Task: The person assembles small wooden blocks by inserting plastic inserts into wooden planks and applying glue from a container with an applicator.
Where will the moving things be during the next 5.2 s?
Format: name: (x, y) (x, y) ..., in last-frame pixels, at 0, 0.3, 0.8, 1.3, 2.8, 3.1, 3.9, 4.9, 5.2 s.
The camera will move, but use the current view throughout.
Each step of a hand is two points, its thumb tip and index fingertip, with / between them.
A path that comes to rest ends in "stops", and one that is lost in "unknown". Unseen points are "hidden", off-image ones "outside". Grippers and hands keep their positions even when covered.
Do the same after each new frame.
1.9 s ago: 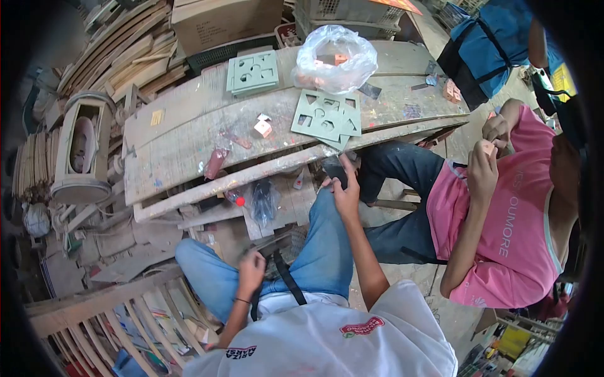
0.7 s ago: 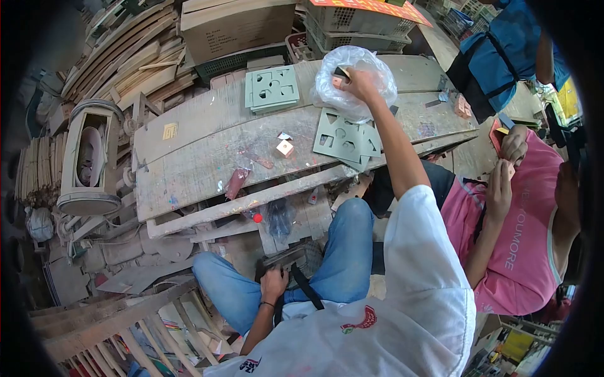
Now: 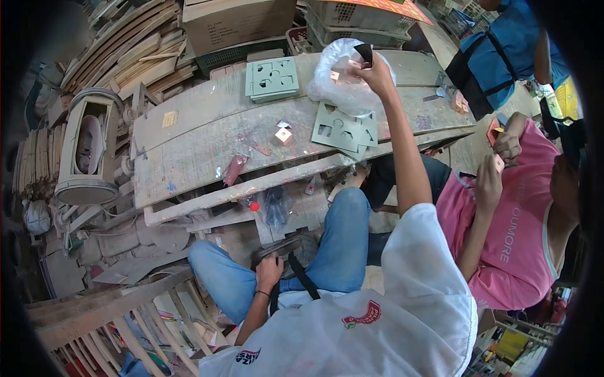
small wooden cube with drilled holes: (355, 66) (280, 211) (230, 265) (225, 266) (226, 266) (227, 266) (195, 271) (200, 263) (205, 282)
black sandpaper with yellow backing: (364, 53) (300, 199) (282, 184) (237, 129) (240, 162) stops
folded maroon sandpaper: (234, 170) (234, 170) (234, 170) (234, 170) (230, 172) (232, 197) (227, 152) (223, 172) (223, 172)
small rolled sandpaper scrap with white-blue backing: (283, 124) (283, 124) (283, 124) (283, 124) (283, 124) (283, 124) (283, 124) (255, 196) (267, 286)
left hand: (281, 258)/(277, 258) (277, 254)/(265, 232) (235, 270)/(226, 261) (227, 268)/(221, 265) (228, 267)/(221, 265) (228, 267)/(222, 265) (192, 275)/(191, 267) (209, 271)/(192, 254) (221, 291)/(190, 270)
right hand: (351, 72)/(358, 62) (284, 208)/(292, 196) (274, 185)/(277, 179) (247, 136)/(251, 116) (237, 169)/(241, 160) (236, 192)/(237, 192) (235, 155)/(241, 146) (258, 188)/(249, 179) (259, 274)/(254, 264)

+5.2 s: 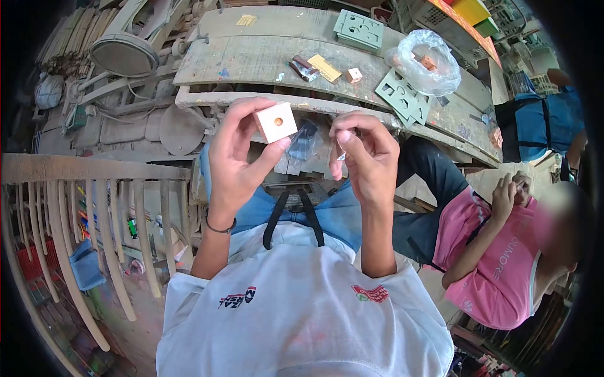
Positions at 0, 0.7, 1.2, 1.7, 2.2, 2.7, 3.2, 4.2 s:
small wooden cube with drilled holes: (276, 123) (276, 116) (265, 123) (263, 140) (256, 141) (252, 138) (247, 139) (238, 168)
small rolled sandpaper scrap with white-blue backing: (342, 154) (344, 163) (326, 169) (305, 145) (270, 141) (273, 138) (277, 138) (285, 146)
left hand: (285, 141)/(269, 101) (288, 142)/(274, 100) (273, 136)/(261, 98) (276, 157)/(269, 112) (271, 155)/(261, 106) (259, 155)/(255, 103) (259, 159)/(243, 114) (266, 152)/(261, 149)
right hand: (342, 136)/(341, 125) (334, 172)/(334, 153) (329, 168)/(327, 159) (317, 150)/(316, 132) (291, 147)/(277, 135) (294, 153)/(292, 145) (290, 147)/(291, 136) (283, 157)/(280, 138)

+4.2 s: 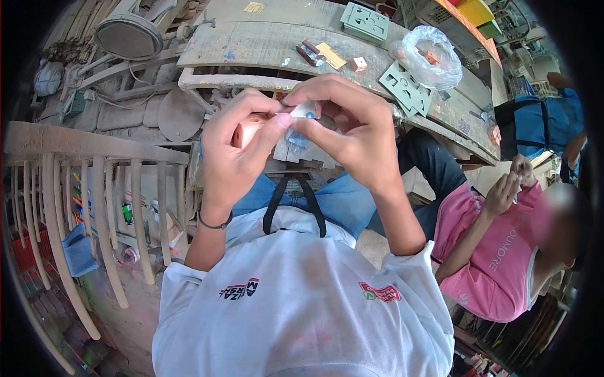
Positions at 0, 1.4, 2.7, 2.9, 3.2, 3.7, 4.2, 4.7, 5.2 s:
small wooden cube with drilled holes: (252, 132) (257, 135) (256, 147) (256, 148) (264, 155) (266, 166) (269, 166) (272, 167) (272, 161)
small rolled sandpaper scrap with white-blue backing: (302, 112) (296, 130) (294, 135) (294, 136) (294, 136) (292, 139) (295, 140) (299, 141) (301, 142)
left hand: (282, 117)/(277, 114) (285, 129)/(289, 117) (284, 133)/(285, 132) (283, 131)/(285, 133) (285, 134)/(287, 140) (280, 134)/(285, 152) (281, 134)/(289, 151) (288, 137)/(294, 155) (293, 143)/(293, 148)
right hand: (300, 122)/(298, 103) (313, 125)/(311, 125) (306, 131)/(300, 124) (303, 131)/(294, 131) (304, 131)/(297, 131) (303, 138)/(298, 134) (303, 133)/(302, 136) (311, 144)/(312, 142) (313, 151)/(310, 138)

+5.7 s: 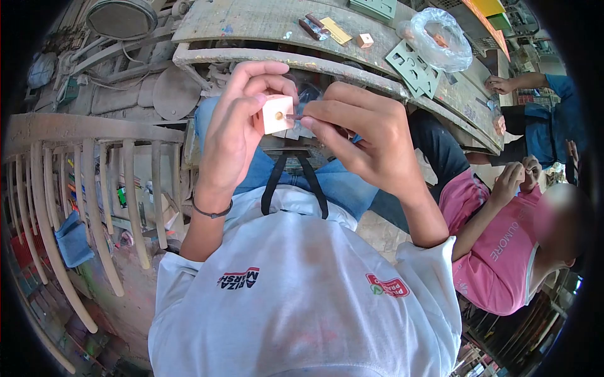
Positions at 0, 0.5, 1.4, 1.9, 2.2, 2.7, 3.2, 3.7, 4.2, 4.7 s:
small wooden cube with drilled holes: (277, 114) (273, 108) (258, 104) (262, 98) (259, 100) (260, 97) (266, 97) (268, 101) (273, 101) (273, 109)
small rolled sandpaper scrap with white-blue backing: (295, 117) (296, 113) (284, 109) (284, 97) (279, 96) (278, 97) (292, 92) (294, 96) (294, 98) (296, 112)
left hand: (261, 94)/(284, 69) (266, 91)/(277, 62) (262, 112)/(257, 63) (280, 114)/(278, 59) (271, 122)/(263, 70) (265, 111)/(266, 71) (275, 117)/(270, 70) (278, 123)/(274, 81) (284, 120)/(281, 82) (262, 98)/(278, 90)
right hand: (312, 125)/(312, 114) (306, 124)/(302, 108) (300, 122)/(295, 108) (300, 103)/(300, 92) (291, 106)/(301, 100) (289, 98)/(289, 94) (300, 101)/(298, 86) (298, 106)/(303, 96) (304, 103)/(304, 108) (310, 118)/(307, 117)

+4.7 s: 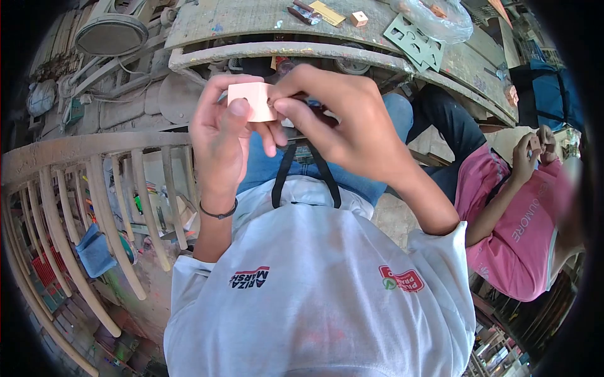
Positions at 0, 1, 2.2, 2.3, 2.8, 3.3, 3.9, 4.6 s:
small wooden cube with drilled holes: (253, 101) (256, 114) (263, 111) (266, 113) (263, 113) (258, 115) (258, 115) (253, 112)
small rolled sandpaper scrap with white-blue backing: (274, 101) (270, 107) (274, 105) (275, 106) (270, 107) (266, 112) (265, 111) (269, 109)
left hand: (234, 93)/(260, 81) (220, 99)/(262, 103) (238, 80)/(277, 106) (240, 83)/(277, 106) (230, 84)/(277, 110) (223, 84)/(272, 108) (219, 84)/(274, 110) (207, 92)/(264, 101)
right hand: (290, 104)/(287, 104) (289, 111)/(282, 103) (292, 119)/(293, 105) (292, 118)/(295, 105) (289, 123)/(283, 101) (282, 122)/(279, 114) (284, 130)/(287, 116) (286, 113)/(284, 103)

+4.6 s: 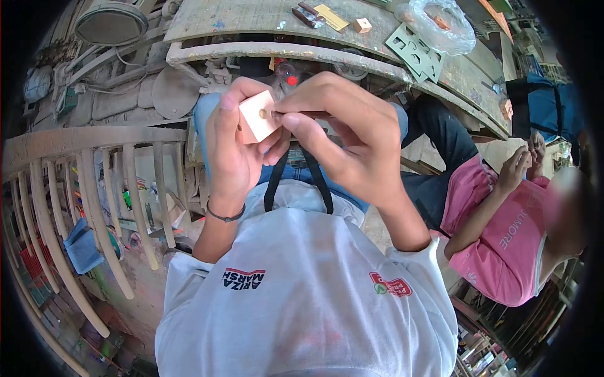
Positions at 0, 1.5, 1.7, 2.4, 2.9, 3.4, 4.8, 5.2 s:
small wooden cube with drilled holes: (260, 117) (259, 115) (271, 115) (266, 117) (263, 120) (265, 122) (269, 126) (273, 126)
small rolled sandpaper scrap with white-blue backing: (277, 115) hidden (278, 111) (290, 116) (277, 117) (273, 117) (278, 124) (281, 124)
left hand: (213, 92)/(271, 106) (223, 84)/(276, 105) (230, 82)/(283, 107) (223, 85)/(275, 105) (219, 97)/(274, 107) (231, 93)/(278, 107) (230, 93)/(282, 113) (234, 93)/(286, 114)
right hand: (294, 121)/(294, 111) (290, 122)/(275, 109) (295, 113)/(284, 97) (304, 116)/(301, 104) (296, 122)/(292, 110) (288, 120)/(281, 106) (296, 130)/(293, 122) (301, 124)/(292, 113)

